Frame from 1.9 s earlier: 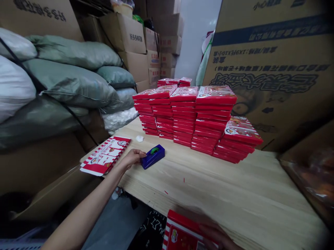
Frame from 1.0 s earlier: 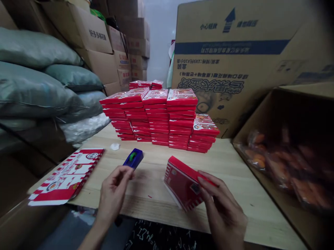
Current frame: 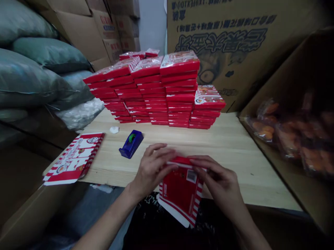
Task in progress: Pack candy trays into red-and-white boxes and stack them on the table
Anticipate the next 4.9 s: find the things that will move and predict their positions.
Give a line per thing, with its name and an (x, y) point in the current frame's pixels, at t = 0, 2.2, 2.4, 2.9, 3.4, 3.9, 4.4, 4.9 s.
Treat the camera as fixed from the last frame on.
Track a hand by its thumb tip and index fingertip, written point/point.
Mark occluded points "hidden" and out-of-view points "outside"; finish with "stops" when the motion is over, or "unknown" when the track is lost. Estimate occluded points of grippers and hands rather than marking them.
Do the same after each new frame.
red-and-white candy box: (180, 191) hidden (172, 156) (165, 159) (168, 168) (176, 178) (175, 175) (175, 174)
clear wrapped candy tray: hidden outside (242, 170) (116, 180) (123, 191) (134, 186) (122, 179) (134, 184)
right hand: (197, 166)/(192, 162) outside (316, 178)/(309, 182) (185, 179)/(171, 150) (181, 183)/(159, 159) (180, 198)/(165, 168) (177, 192)/(166, 165) (176, 192)/(165, 164)

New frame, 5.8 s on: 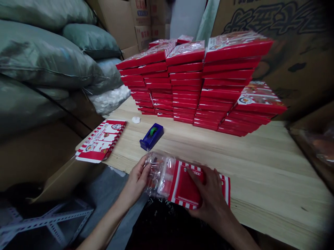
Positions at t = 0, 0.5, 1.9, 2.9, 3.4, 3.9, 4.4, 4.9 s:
red-and-white candy box: (198, 186) (198, 195) (207, 228) (195, 227) (194, 223) (196, 229) (197, 226) (195, 231)
left hand: (155, 163)/(155, 153) (164, 167)/(163, 152) (183, 187)/(180, 173) (182, 194)/(187, 193) (180, 189)/(178, 199) (183, 191)/(180, 200) (187, 188)/(194, 187) (189, 197)/(192, 195)
right hand: (192, 200)/(189, 168) (191, 207)/(192, 173) (229, 205)/(233, 191) (206, 207)/(205, 218) (213, 207)/(215, 194) (210, 205)/(211, 211) (210, 199)/(213, 181) (204, 206)/(198, 195)

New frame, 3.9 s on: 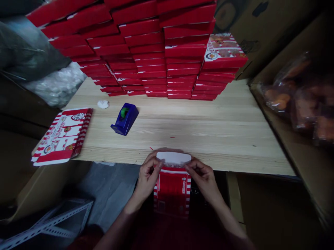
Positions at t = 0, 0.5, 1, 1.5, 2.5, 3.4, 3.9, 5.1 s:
red-and-white candy box: (173, 189) (173, 188) (171, 191) (171, 191) (171, 194) (172, 193) (171, 185) (188, 143)
left hand: (162, 163)/(161, 170) (164, 159)/(171, 156) (166, 166)/(170, 163) (168, 168)/(172, 169) (173, 170)/(181, 170) (151, 156)/(150, 143) (119, 120)/(116, 126) (186, 147)/(172, 127)
right hand: (185, 166)/(187, 171) (185, 162)/(187, 146) (180, 168)/(174, 162) (178, 168)/(175, 166) (181, 169)/(178, 169) (182, 174)/(175, 169) (182, 174)/(175, 169) (201, 151)/(194, 144)

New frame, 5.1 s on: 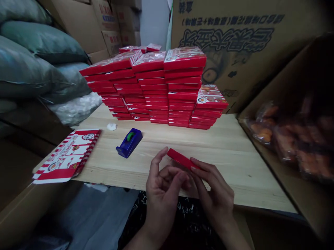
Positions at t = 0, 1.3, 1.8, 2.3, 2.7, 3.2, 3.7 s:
red-and-white candy box: (185, 169) (214, 92) stops
red-and-white candy box: (68, 155) hidden hidden (166, 172) (175, 190) (179, 205) (178, 216)
right hand: (196, 176)/(189, 170) (227, 102)/(218, 95) (219, 135)/(213, 127) (194, 181)/(180, 171) (191, 182)/(183, 174) (185, 191)/(181, 180) (184, 196)/(183, 184)

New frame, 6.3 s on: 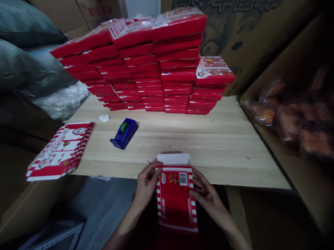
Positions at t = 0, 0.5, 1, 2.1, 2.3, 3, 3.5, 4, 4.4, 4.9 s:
red-and-white candy box: (176, 194) (175, 199) (176, 197) (177, 207) (176, 203) (176, 206) (178, 204) (177, 205) (178, 209) (178, 208)
left hand: (161, 168)/(163, 165) (161, 166)/(163, 166) (162, 165)/(163, 170) (166, 172)/(171, 165) (164, 170)/(170, 164) (165, 171)/(171, 167) (170, 172)/(175, 165) (170, 170)/(177, 167) (170, 175)/(180, 172) (173, 174)/(176, 176)
right hand: (192, 187)/(191, 168) (190, 171)/(190, 168) (189, 167)/(191, 169) (189, 172)/(188, 169) (188, 170)/(185, 164) (186, 171)/(180, 166) (187, 173)/(179, 166) (186, 171)/(179, 167) (189, 177)/(182, 171) (188, 175)/(181, 172)

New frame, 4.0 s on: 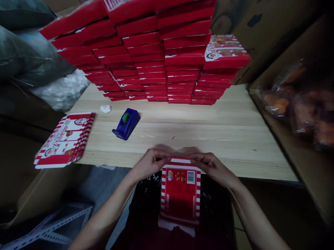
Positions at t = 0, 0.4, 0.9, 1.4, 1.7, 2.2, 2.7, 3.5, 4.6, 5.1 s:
red-and-white candy box: (180, 194) (180, 198) (181, 196) (183, 197) (182, 202) (186, 203) (189, 204) (193, 200) (185, 196) (175, 188)
left hand: (173, 160)/(180, 157) (173, 165)/(184, 163) (176, 164)/(179, 166) (177, 174)/(188, 162) (173, 179)/(183, 171) (173, 197)/(187, 190) (170, 192)/(181, 188) (177, 192)/(187, 187) (172, 178)/(177, 169) (163, 162)/(167, 157)
right hand: (190, 161)/(182, 157) (193, 167)/(185, 161) (191, 166)/(184, 163) (199, 176)/(190, 165) (195, 174)/(187, 169) (197, 182)/(188, 170) (204, 189)/(193, 176) (203, 188)/(199, 179) (199, 180)/(190, 170) (190, 168)/(185, 161)

